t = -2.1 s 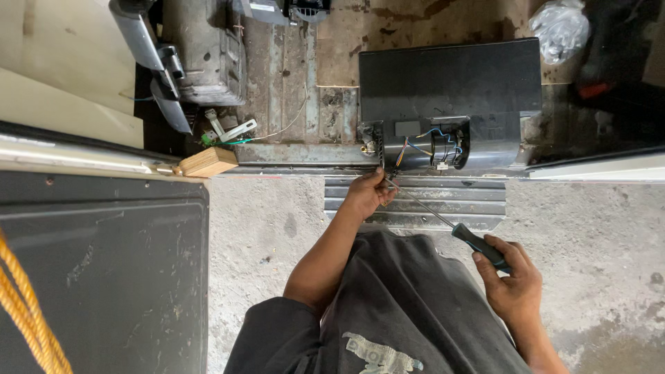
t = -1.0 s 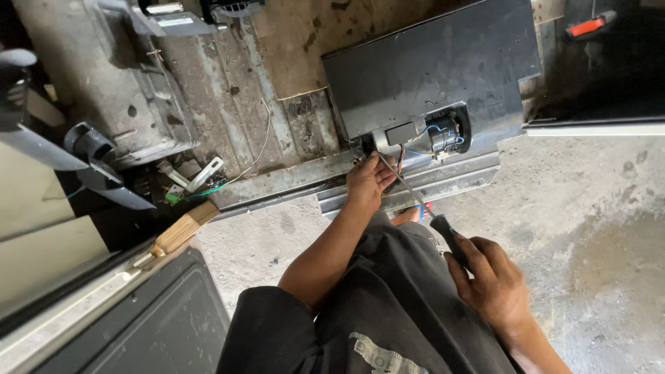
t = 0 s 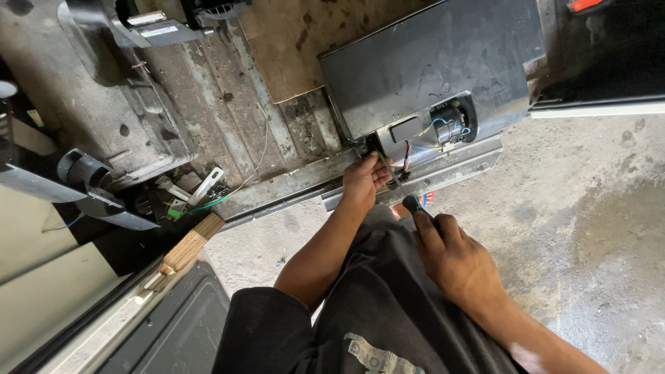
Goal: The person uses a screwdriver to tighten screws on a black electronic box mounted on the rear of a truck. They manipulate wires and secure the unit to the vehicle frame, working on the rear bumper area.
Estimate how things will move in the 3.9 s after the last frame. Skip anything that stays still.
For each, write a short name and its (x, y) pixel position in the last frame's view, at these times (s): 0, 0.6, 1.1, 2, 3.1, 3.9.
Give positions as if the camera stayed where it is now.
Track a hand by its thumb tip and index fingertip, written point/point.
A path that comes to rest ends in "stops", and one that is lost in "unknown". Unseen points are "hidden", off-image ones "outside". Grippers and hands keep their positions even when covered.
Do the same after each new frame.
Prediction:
screwdriver with black and teal handle: (409, 202) (408, 172) (390, 147) (384, 143) (380, 138) (379, 133)
left hand: (375, 152)/(381, 157) (378, 155)/(383, 157) (371, 144)/(371, 128) (371, 133)/(375, 124) (390, 136)/(384, 106) (392, 127)/(387, 100)
right hand: (418, 239)/(421, 215) (428, 203)/(417, 184) (418, 166)/(408, 158) (404, 157)/(394, 148) (384, 153)/(383, 90) (387, 129)/(400, 105)

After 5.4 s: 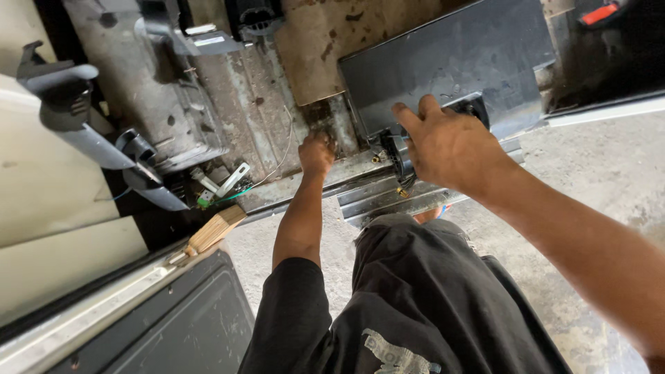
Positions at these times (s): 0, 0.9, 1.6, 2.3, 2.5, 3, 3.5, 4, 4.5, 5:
screwdriver with black and teal handle: (403, 138) (401, 137) (386, 137) (388, 135) (390, 137) (389, 135) (429, 156) (475, 180) (564, 234) (595, 241)
left hand: (334, 139)/(329, 137) (320, 117)/(318, 115) (326, 140)/(325, 138) (317, 142)/(320, 142) (339, 160)/(335, 157) (339, 155)/(335, 155) (341, 161)/(336, 162) (361, 153)/(362, 148) (457, 153)/(459, 154) (498, 150)/(497, 158)
right hand: (415, 142)/(405, 102) (430, 150)/(405, 117) (390, 146)/(412, 127) (397, 146)/(413, 125) (416, 166)/(397, 125) (400, 142)/(413, 121) (424, 132)/(421, 117) (503, 204)/(516, 181) (586, 264)/(596, 248) (623, 269)/(618, 259)

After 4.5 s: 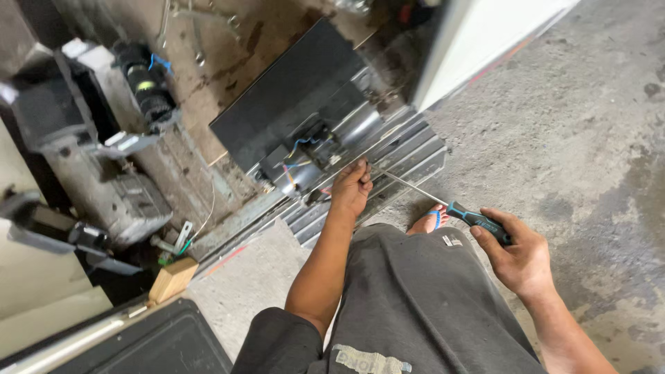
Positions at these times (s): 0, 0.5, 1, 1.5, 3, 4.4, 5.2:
screwdriver with black and teal handle: (451, 209) (491, 206) (461, 183) (448, 164) (418, 133) (376, 115) hidden
left hand: (361, 162)/(364, 162) (392, 148)/(396, 155) (393, 125)/(399, 133) (393, 126)/(400, 123) (391, 127)/(396, 120) (331, 180)/(332, 171) (336, 211)/(341, 205)
right hand: (475, 232)/(486, 213) (520, 226)/(525, 217) (474, 211)/(485, 189) (458, 189)/(467, 166) (425, 151)/(427, 137) (383, 133)/(380, 111) (371, 130)/(359, 112)

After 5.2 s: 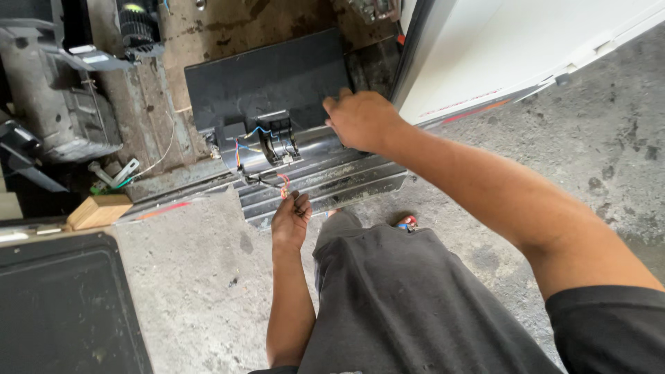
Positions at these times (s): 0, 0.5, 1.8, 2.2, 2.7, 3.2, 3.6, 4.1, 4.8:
screwdriver with black and teal handle: hidden hidden hidden (341, 112) (340, 112) (340, 112) (367, 147) (427, 217) (449, 190)
left hand: (289, 197)/(297, 193) (288, 169)/(292, 162) (273, 170)/(279, 170) (275, 187)/(275, 180) (272, 179)/(276, 176) (284, 172)/(289, 168) (304, 162)/(309, 159) (353, 163)/(358, 173) (362, 133)/(368, 141)
right hand: (339, 130)/(334, 109) (349, 123)/(340, 96) (345, 127)/(333, 100) (340, 116)/(354, 98) (346, 126)/(332, 90) (344, 125)/(354, 108) (366, 154)/(380, 141) (451, 240)/(458, 222) (481, 204)/(480, 198)

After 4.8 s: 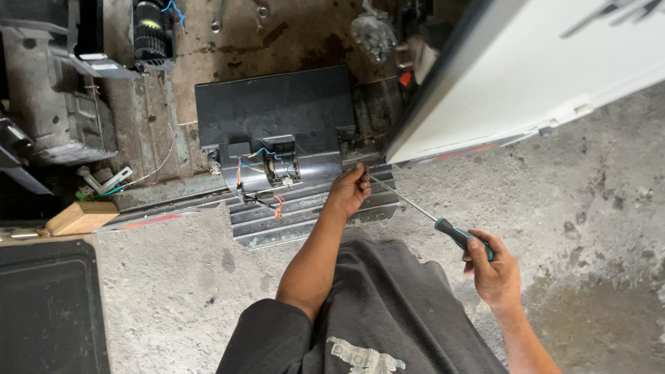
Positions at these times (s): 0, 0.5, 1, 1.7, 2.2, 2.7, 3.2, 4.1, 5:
screwdriver with black and teal handle: (441, 224) (448, 211) (449, 208) (400, 192) (388, 180) (383, 174) (351, 138) (343, 128) (338, 127)
left hand: (360, 162)/(365, 170) (371, 156)/(374, 164) (370, 154)/(371, 162) (361, 156)/(367, 158) (360, 158)/(367, 159) (361, 159)/(368, 160) (354, 152)/(354, 154) (355, 136)/(347, 123) (351, 132)/(341, 122)
right hand: (471, 241)/(470, 235) (480, 224)/(476, 221) (477, 226)/(481, 219) (409, 218)/(420, 200) (392, 201)/(404, 183) (388, 197)/(401, 178) (367, 150)/(354, 139) (350, 132)/(349, 103) (347, 131)/(352, 110)

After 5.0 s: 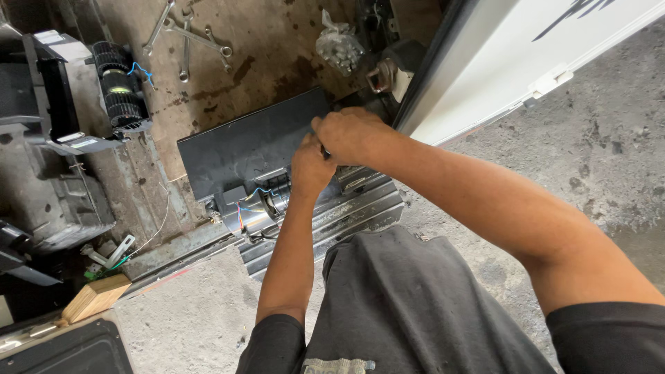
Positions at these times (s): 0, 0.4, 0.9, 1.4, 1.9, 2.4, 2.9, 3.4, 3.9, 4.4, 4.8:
screwdriver with black and teal handle: (325, 152) (325, 151) (321, 151) (325, 149) (329, 147) (332, 146) (335, 140) (389, 176) (416, 218) (421, 225) (359, 233)
left hand: (339, 151)/(327, 144) (340, 150)/(331, 144) (336, 153)/(327, 145) (205, 198)/(203, 191) (228, 220)/(230, 213) (221, 283)/(224, 276) (257, 282)/(257, 276) (300, 226)/(303, 221) (319, 178)/(325, 186) (329, 186)/(335, 190) (332, 189)/(340, 192)
right hand: (335, 155)/(335, 132) (331, 152)/(335, 137) (329, 146)/(327, 134) (330, 144)/(317, 120) (331, 141)/(318, 115) (321, 129)/(328, 115) (333, 129)/(338, 110) (412, 187)/(425, 172) (444, 236)/(455, 226) (451, 231)/(451, 226) (377, 261)/(378, 236)

